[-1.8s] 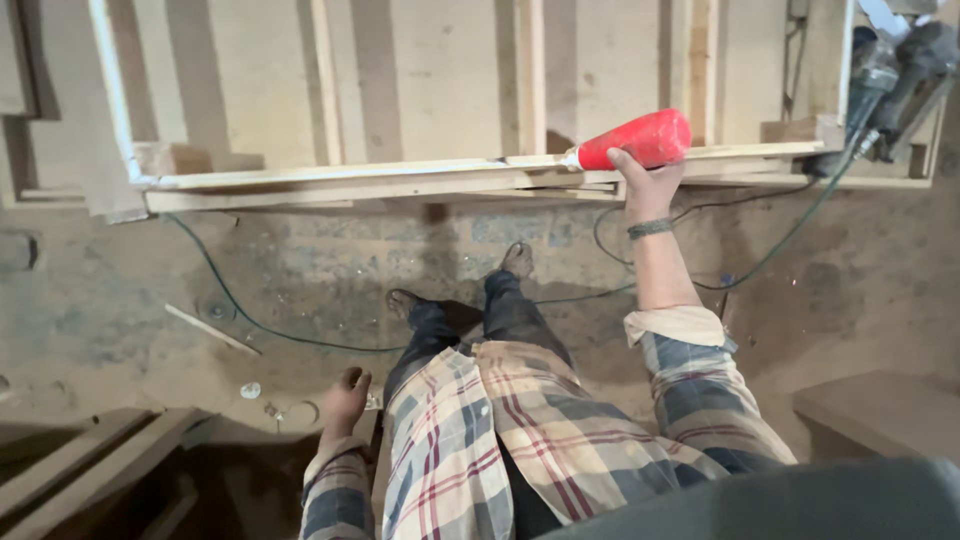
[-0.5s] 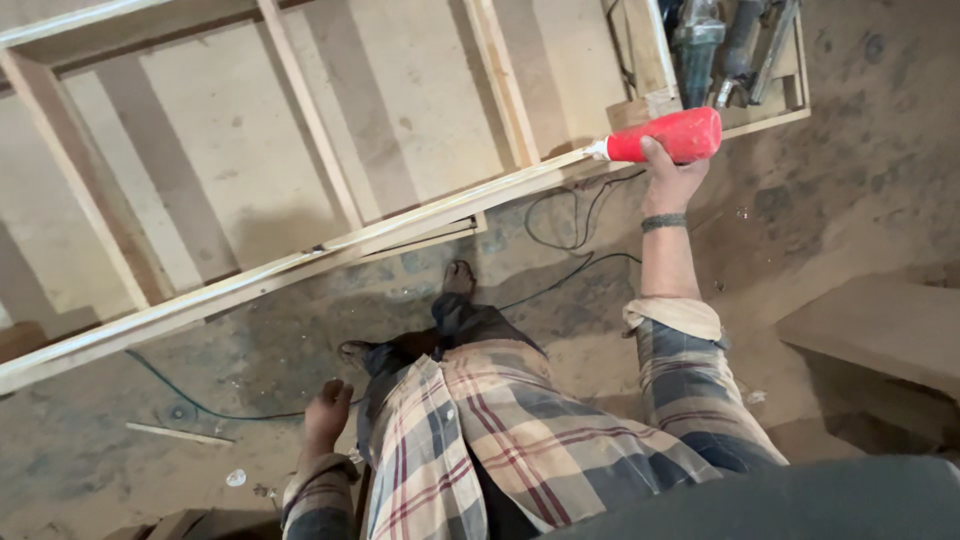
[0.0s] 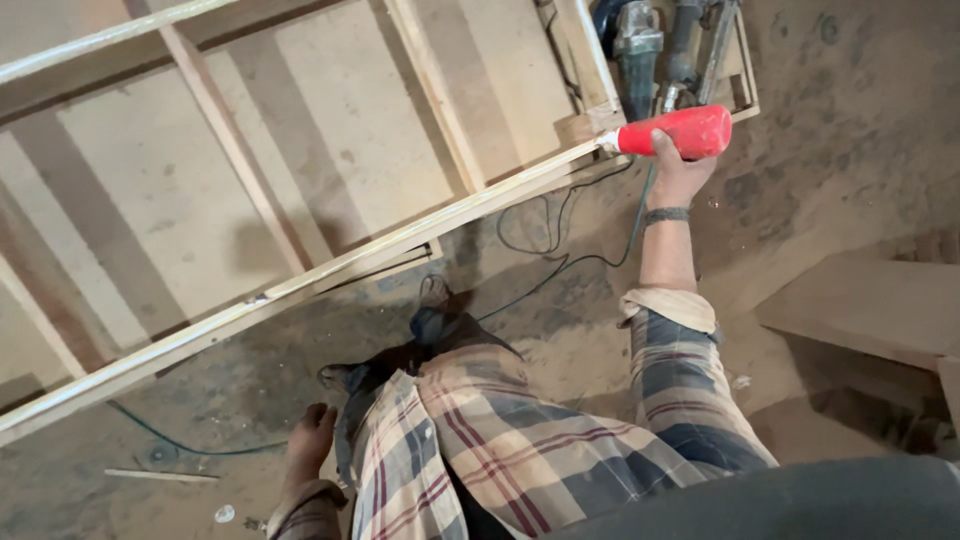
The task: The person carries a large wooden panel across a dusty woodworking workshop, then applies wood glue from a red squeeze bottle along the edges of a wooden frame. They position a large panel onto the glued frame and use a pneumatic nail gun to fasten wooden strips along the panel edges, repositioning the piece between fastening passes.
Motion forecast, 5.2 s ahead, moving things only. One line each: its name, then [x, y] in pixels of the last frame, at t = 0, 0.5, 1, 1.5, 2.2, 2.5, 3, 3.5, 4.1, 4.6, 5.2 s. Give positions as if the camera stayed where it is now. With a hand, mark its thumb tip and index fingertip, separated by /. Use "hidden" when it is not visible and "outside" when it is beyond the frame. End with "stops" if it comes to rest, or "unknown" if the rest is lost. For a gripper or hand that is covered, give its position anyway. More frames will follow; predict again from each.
red glue squeeze bottle: [674, 133] [674, 110] [681, 81] [658, 150] outside outside outside outside [524, 133] [404, 112] outside
left hand: [339, 396]/[328, 389] [347, 381]/[334, 376] [350, 385]/[337, 375] [347, 377]/[335, 370] [351, 372]/[344, 376] [382, 358]/[372, 355] [365, 343]/[353, 340] [373, 379]/[364, 380] [323, 388]/[314, 383] [285, 419]/[279, 414] [270, 437]/[266, 435]
right hand: [657, 123]/[698, 106] [656, 103]/[705, 81] [657, 70]/[701, 53] [662, 144]/[680, 130] outside outside outside outside [513, 132]/[537, 110] [398, 109]/[411, 79] outside

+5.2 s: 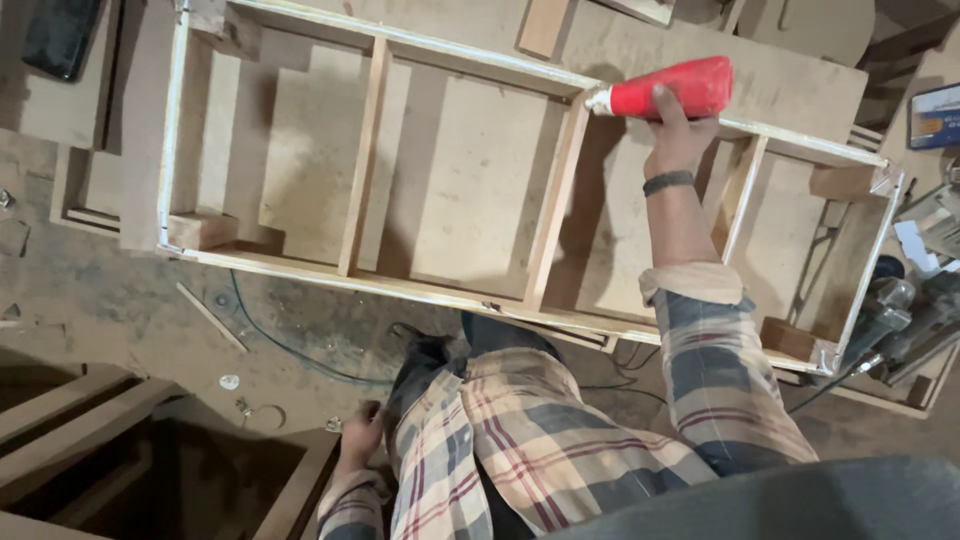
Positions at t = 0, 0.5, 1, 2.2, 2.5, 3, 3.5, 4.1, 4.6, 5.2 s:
red glue squeeze bottle: [669, 91] [639, 206] [605, 329] [427, 32] [422, 92] [405, 221] [386, 278] [387, 266] [182, 216] [163, 0]
left hand: [391, 394]/[381, 386] [355, 381]/[347, 370] [315, 414]/[309, 404] [276, 377]/[276, 370] [250, 363]/[246, 356] [242, 398]/[242, 390] [200, 412]/[204, 402] [219, 408]/[221, 397] [210, 408]/[212, 398] [216, 406]/[220, 399]
right hand: [660, 69]/[690, 60] [635, 193]/[667, 181] [609, 315]/[638, 307] [423, 13]/[459, 1] [419, 73]/[453, 60] [409, 210]/[435, 195] [390, 259]/[423, 250] [397, 252]/[420, 241] [185, 235]/[206, 200] [139, 2]/outside

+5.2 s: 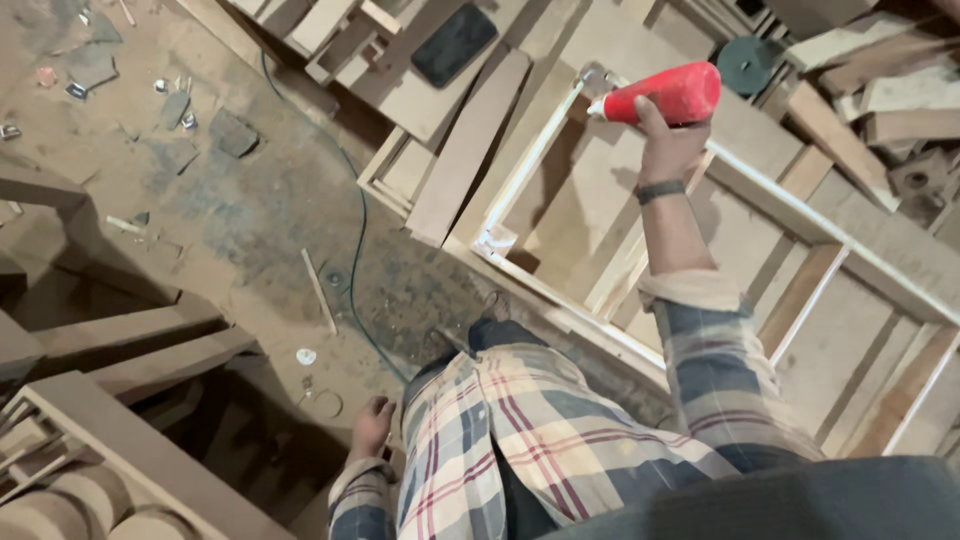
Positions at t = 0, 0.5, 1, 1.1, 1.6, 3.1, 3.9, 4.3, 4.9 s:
red glue squeeze bottle: [663, 96] [670, 68] outside outside outside hidden hidden hidden hidden
left hand: [400, 388]/[392, 382] [385, 370]/[382, 370] [300, 197]/[302, 197] [292, 193]/[292, 191] [327, 69]/[326, 53] [468, 446]/[476, 450] outside outside outside
right hand: [636, 88]/[678, 71] [660, 54]/[691, 43] outside outside [486, 46]/[477, 43] outside outside outside outside

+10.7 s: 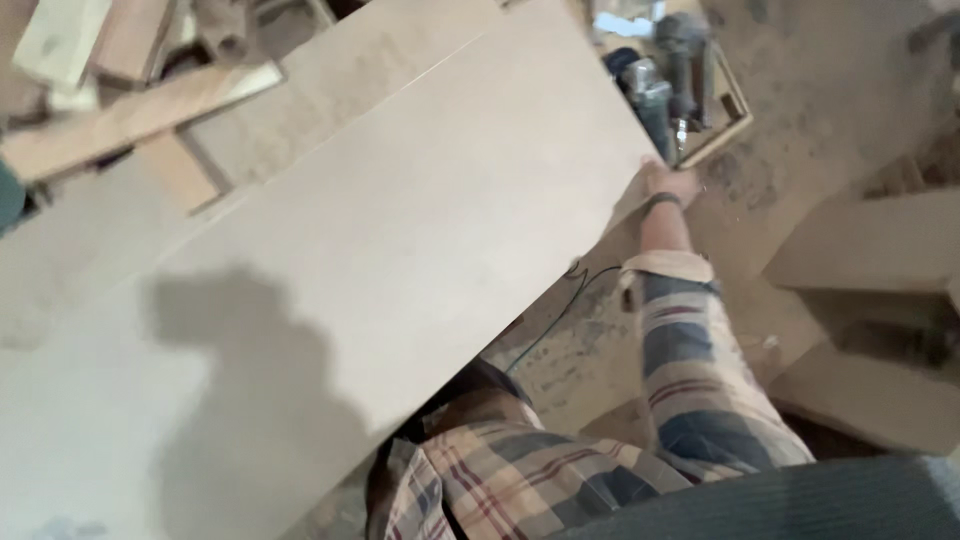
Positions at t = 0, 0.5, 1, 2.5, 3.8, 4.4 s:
large wooden panel: [338, 293] [330, 242] [337, 257] [222, 294] [146, 356] [156, 341]
pneumatic nail gun: [686, 63] [686, 63] [683, 55] [316, 409] outside outside
right hand: [637, 148]/[671, 166] [636, 155]/[643, 168] [653, 92]/[690, 50] [340, 413]/[351, 401] outside outside

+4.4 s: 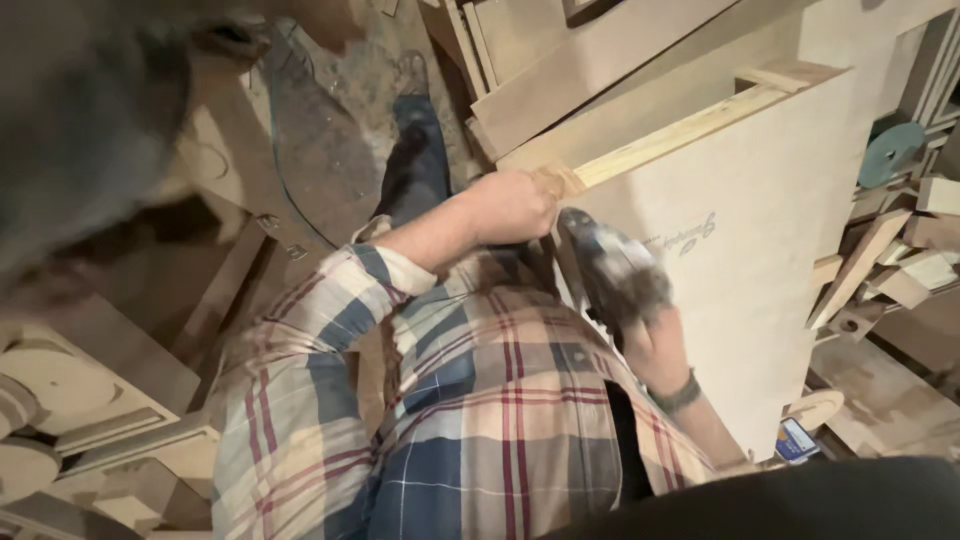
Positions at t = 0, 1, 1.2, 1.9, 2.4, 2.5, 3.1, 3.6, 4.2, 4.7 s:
large wooden panel: [720, 255] [728, 260] [730, 261] [712, 266] [692, 300] [694, 302] [679, 313] [681, 318] [681, 307] [703, 289]
pneumatic nail gun: [618, 273] [613, 276] [615, 279] [633, 296] [609, 322] [608, 325] [812, 249] [882, 167] [791, 210] [724, 236]
left hand: [539, 219]/[534, 208] [539, 225]/[547, 204] [532, 218]/[541, 212] [531, 230]/[532, 220] [702, 141]/[706, 123] [706, 139]/[693, 147] [710, 148]/[693, 159] [723, 142]/[710, 150] [646, 177]/[634, 182] [610, 196]/[616, 176]
right hand: [630, 300]/[618, 299] [626, 306]/[613, 281] [626, 308]/[613, 287] [634, 327]/[616, 333] [593, 365]/[591, 348] [590, 369]/[586, 352] [825, 286]/[754, 277] [899, 196]/[817, 196] [804, 243]/[728, 261] [736, 277]/[683, 290]

